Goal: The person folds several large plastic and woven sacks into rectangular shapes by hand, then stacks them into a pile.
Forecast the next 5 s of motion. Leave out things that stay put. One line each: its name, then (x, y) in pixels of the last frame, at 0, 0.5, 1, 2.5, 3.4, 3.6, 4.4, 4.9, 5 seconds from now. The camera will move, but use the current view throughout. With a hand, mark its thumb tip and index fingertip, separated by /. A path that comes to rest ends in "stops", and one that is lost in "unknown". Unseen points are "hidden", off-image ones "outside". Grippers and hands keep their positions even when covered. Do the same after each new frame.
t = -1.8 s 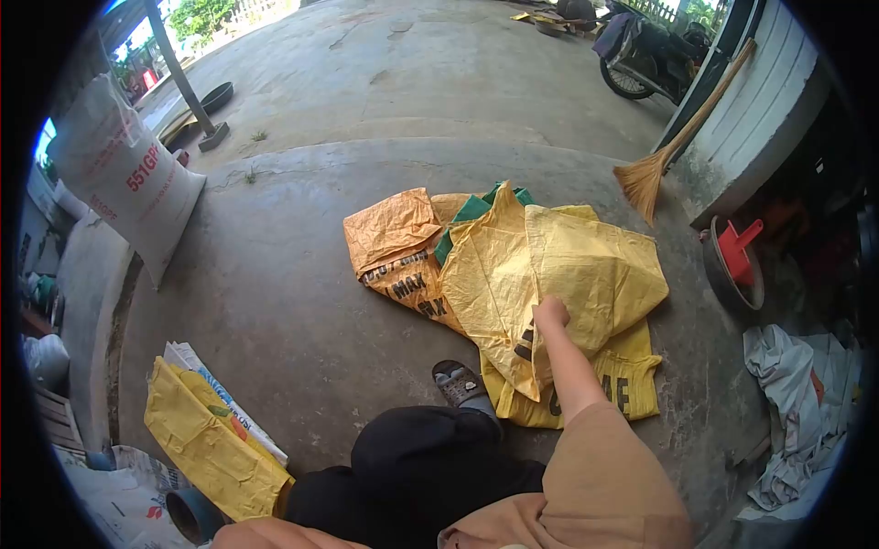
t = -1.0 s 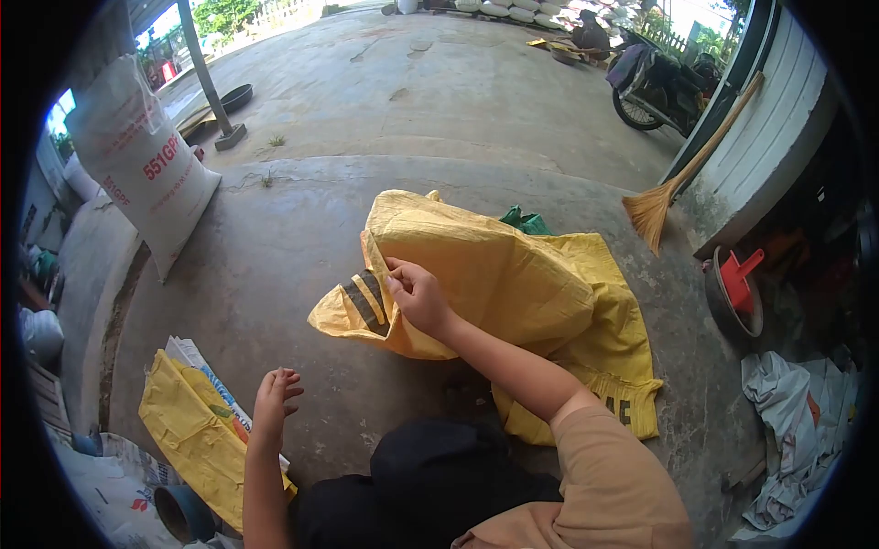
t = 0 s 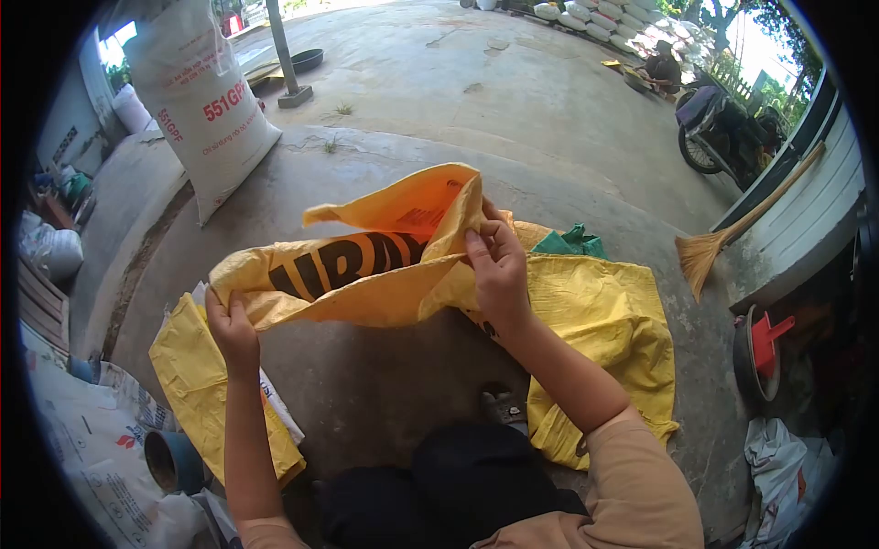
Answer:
pale yellow woven sack with URAE print: (364, 264) (344, 348) (371, 362) (377, 357) (383, 348) (367, 349) (355, 320) (372, 323) (373, 323)
left hand: (237, 297)/(234, 284) (325, 449)/(315, 439) (270, 461)/(293, 447) (254, 433)/(268, 413) (256, 416)/(257, 407) (229, 383)/(231, 373) (238, 433)/(254, 432) (265, 439)/(269, 440) (268, 440)/(270, 440)
right hand: (471, 238)/(467, 244) (484, 364)/(485, 366) (515, 387)/(518, 362) (462, 403)/(447, 384) (455, 367)/(458, 358) (478, 324)/(472, 314) (558, 257)/(557, 247) (566, 314)/(595, 288) (568, 322)/(594, 302)

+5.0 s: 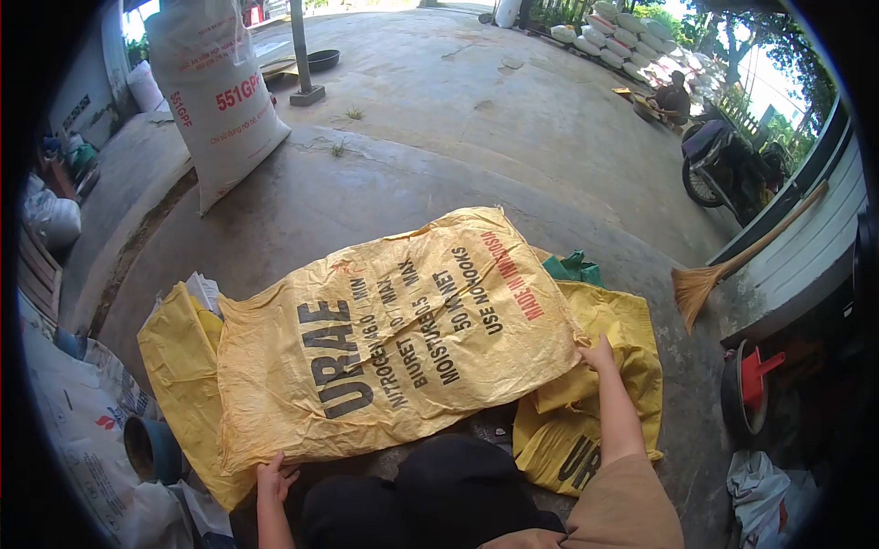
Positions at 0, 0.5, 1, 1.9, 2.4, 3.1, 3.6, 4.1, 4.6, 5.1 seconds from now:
pale yellow woven sack with URAE print: (396, 342) (404, 339) (393, 348) (384, 334) (340, 330) (318, 331) (324, 333) (327, 332) (320, 329) (317, 336)
left hand: (279, 452)/(279, 451) (281, 449)/(278, 452) (271, 443)/(272, 442) (271, 426)/(281, 428) (235, 429)/(237, 424) (248, 427)/(255, 426) (272, 440)/(254, 416) (304, 433)/(287, 425) (261, 411)/(258, 395) (264, 434)/(250, 423)
right hand: (576, 351)/(600, 334) (583, 340)/(584, 345) (612, 283)/(608, 288) (600, 266)/(602, 269) (323, 242)/(331, 218) (301, 424)/(298, 412) (333, 418)/(322, 400) (369, 402)/(366, 372) (377, 409)/(367, 379) (409, 368)/(418, 343)

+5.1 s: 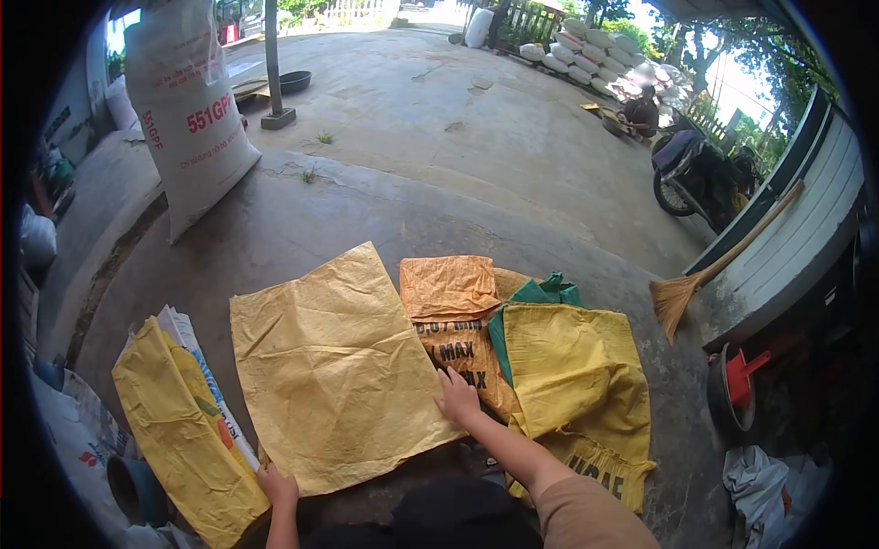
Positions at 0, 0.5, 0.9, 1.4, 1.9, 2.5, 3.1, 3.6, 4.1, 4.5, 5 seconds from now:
pale yellow woven sack with URAE print: (341, 373) (343, 368) (354, 369) (355, 368) (361, 374) (358, 353) (342, 373) (340, 373) (341, 380) (343, 383) (347, 385)
left hand: (289, 476)/(273, 466) (301, 467)/(273, 454) (305, 460)/(286, 454) (293, 448)/(290, 434) (287, 460)/(283, 441) (268, 426)/(255, 406) (335, 474)/(351, 481) (320, 481)/(317, 472) (315, 488)/(323, 488) (320, 511)/(309, 494) (314, 506)/(308, 494)
right hand: (436, 397)/(443, 372) (443, 391)/(447, 387) (455, 385)/(462, 372) (445, 365)/(444, 359) (462, 380)/(462, 378) (465, 380)/(460, 379) (398, 454)/(394, 451) (412, 404)/(413, 406) (417, 390)/(417, 389) (450, 358)/(451, 361) (475, 330)/(474, 338)

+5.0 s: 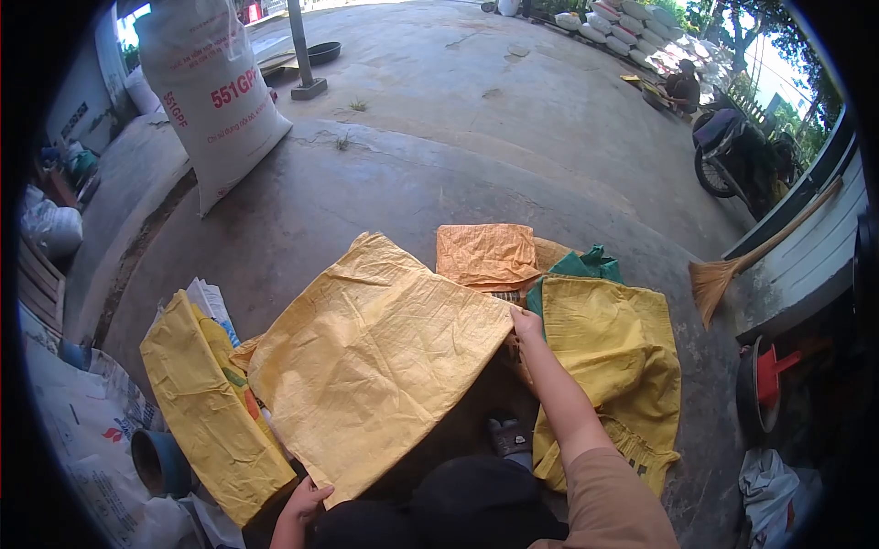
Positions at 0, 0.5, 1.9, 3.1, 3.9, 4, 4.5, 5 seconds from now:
pale yellow woven sack with URAE print: (374, 361) (373, 361) (412, 336) (338, 334) (369, 348) (370, 348) (376, 343) (405, 285)
left hand: (333, 485)/(329, 472) (332, 482)/(331, 471) (334, 419)/(315, 415) (355, 433)/(358, 429) (316, 434)/(311, 436) (322, 439)/(315, 436) (333, 438)/(330, 435) (296, 384)/(306, 383)
right hand: (510, 306)/(510, 313) (511, 306)/(509, 312) (509, 342)/(513, 338) (341, 400)/(338, 390) (470, 349)/(471, 351) (466, 352)/(469, 352) (457, 327)/(450, 313) (367, 216)/(354, 210)

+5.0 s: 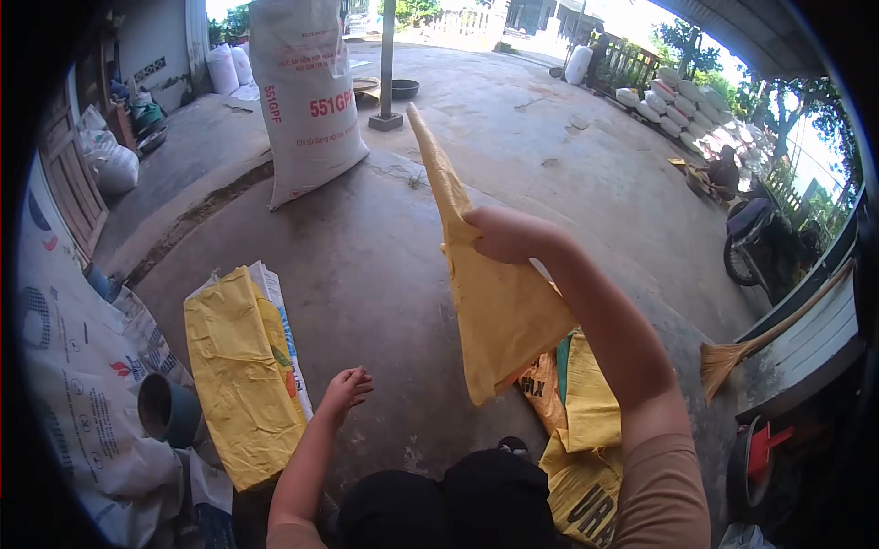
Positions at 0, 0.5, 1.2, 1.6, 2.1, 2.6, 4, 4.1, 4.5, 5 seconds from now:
pale yellow woven sack with URAE print: (497, 299) (401, 347) (392, 372) (423, 356) (439, 363) (427, 369) (237, 386) (236, 385) (238, 376) (242, 364)
left hand: (361, 371)/(364, 374) (315, 371)/(331, 371) (323, 400)/(320, 384) (418, 362)/(410, 350) (390, 414)/(383, 420) (401, 425)/(401, 425) (222, 442)/(223, 441) (219, 436)/(219, 434) (218, 437)/(200, 433) (270, 446)/(252, 431)
right hand: (483, 247)/(470, 240) (346, 415)/(339, 391) (423, 437)/(409, 416) (439, 381)/(432, 376) (481, 394)/(494, 380) (460, 409)/(468, 408) (339, 407)/(328, 373) (364, 390)/(358, 356) (490, 379)/(500, 348) (581, 429)/(608, 405)

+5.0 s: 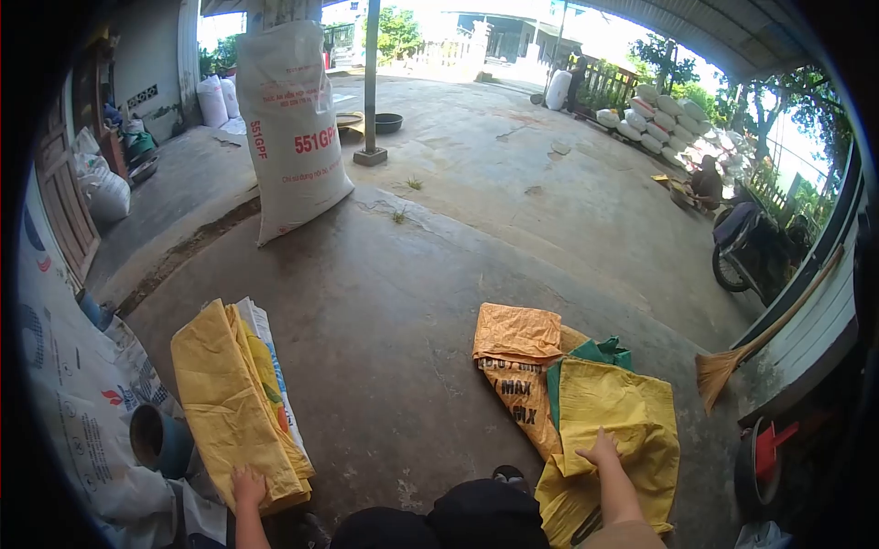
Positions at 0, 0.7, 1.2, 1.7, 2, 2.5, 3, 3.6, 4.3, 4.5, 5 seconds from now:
bright yellow woven sack with URAE print: (617, 439) (617, 439) (617, 439) (618, 446) (625, 441) (512, 374) (444, 395) (425, 396) (456, 386) stops
left hand: (263, 479)/(245, 464) (277, 458)/(265, 442) (287, 452)/(276, 436) (293, 453)/(285, 436) (297, 448)/(290, 431) (312, 382)/(344, 393) (297, 408)/(297, 407) (294, 408)/(290, 421) (326, 436)/(298, 413) (319, 434)/(302, 422) (304, 393)/(307, 395)
right hand: (576, 453)/(603, 427) (549, 455)/(573, 432) (578, 415)/(580, 414) (571, 435)/(587, 430) (588, 396)/(596, 395) (392, 431)/(382, 419) (532, 444)/(551, 436) (528, 475)/(534, 481) (600, 417)/(583, 410) (573, 417)/(556, 411) (565, 404)/(549, 400)

